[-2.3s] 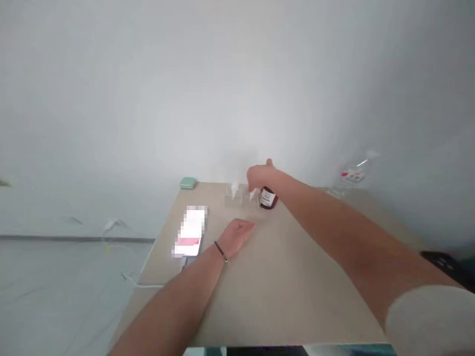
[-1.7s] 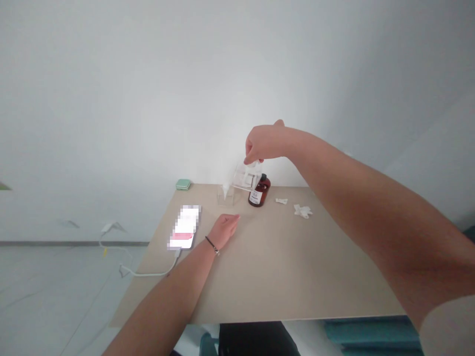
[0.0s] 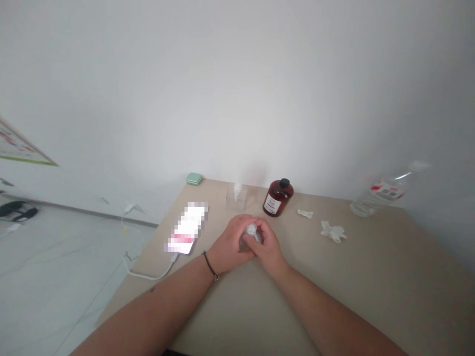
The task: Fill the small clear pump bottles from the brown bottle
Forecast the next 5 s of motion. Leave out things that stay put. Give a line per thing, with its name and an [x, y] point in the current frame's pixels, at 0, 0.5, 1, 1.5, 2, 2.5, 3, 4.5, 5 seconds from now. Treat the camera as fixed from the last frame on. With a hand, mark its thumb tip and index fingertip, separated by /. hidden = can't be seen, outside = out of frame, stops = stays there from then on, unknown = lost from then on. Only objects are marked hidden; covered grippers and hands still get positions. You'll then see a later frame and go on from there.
right hand: [245, 235]/[249, 227] [246, 234]/[246, 226] [249, 235]/[245, 224] [262, 220]/[253, 223] [254, 228]/[246, 224] [248, 234]/[250, 223] stops

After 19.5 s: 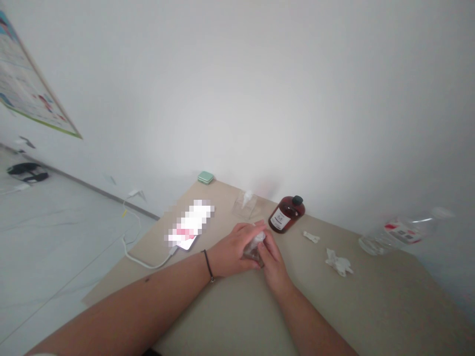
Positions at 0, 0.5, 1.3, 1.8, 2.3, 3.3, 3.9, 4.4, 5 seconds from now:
white pump head: [260, 237] [260, 237] [260, 237] [260, 237] [260, 238] [260, 237] [262, 234] [267, 235] [311, 241]
left hand: [260, 268]/[268, 225] [260, 269]/[268, 225] [260, 268]/[268, 225] [259, 267]/[267, 224] [260, 267]/[267, 225] [261, 268]/[267, 227] [259, 269]/[255, 215] [258, 270]/[256, 218] [259, 273]/[257, 220]
right hand: [259, 240]/[254, 229] [258, 240]/[254, 230] [258, 240]/[255, 233] [258, 241]/[255, 233] [257, 241]/[255, 234] [256, 242]/[253, 235] [260, 239]/[256, 229] [262, 240]/[263, 231] [314, 244]/[311, 234]

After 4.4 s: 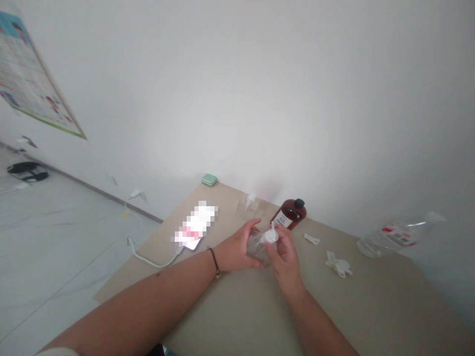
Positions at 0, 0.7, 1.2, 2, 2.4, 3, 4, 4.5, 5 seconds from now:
small clear square bottle: [259, 248] [261, 249] [260, 247] [261, 249] [261, 250] [258, 243] [255, 235] [259, 231] [268, 232]
white pump head: [271, 235] [312, 243] [307, 247] [306, 244] [309, 242] stops
brown bottle with black cap and white label: [289, 217] [289, 217] [289, 217] [289, 217] [286, 214] [284, 217] [295, 241] [285, 275] [286, 276]
left hand: [262, 269]/[260, 219] [263, 272]/[261, 222] [264, 272]/[261, 223] [263, 271]/[260, 222] [263, 272]/[259, 220] [262, 264]/[255, 216] [261, 252]/[252, 214] [259, 237]/[254, 214] [289, 301]/[282, 258]
right hand: [266, 241]/[267, 232] [315, 245]/[312, 236] [312, 251]/[306, 241] [316, 250]/[307, 233] [300, 203]/[299, 200] [299, 195]/[302, 203] [305, 217]/[307, 221] [290, 251]/[289, 254] [290, 262]/[291, 254]

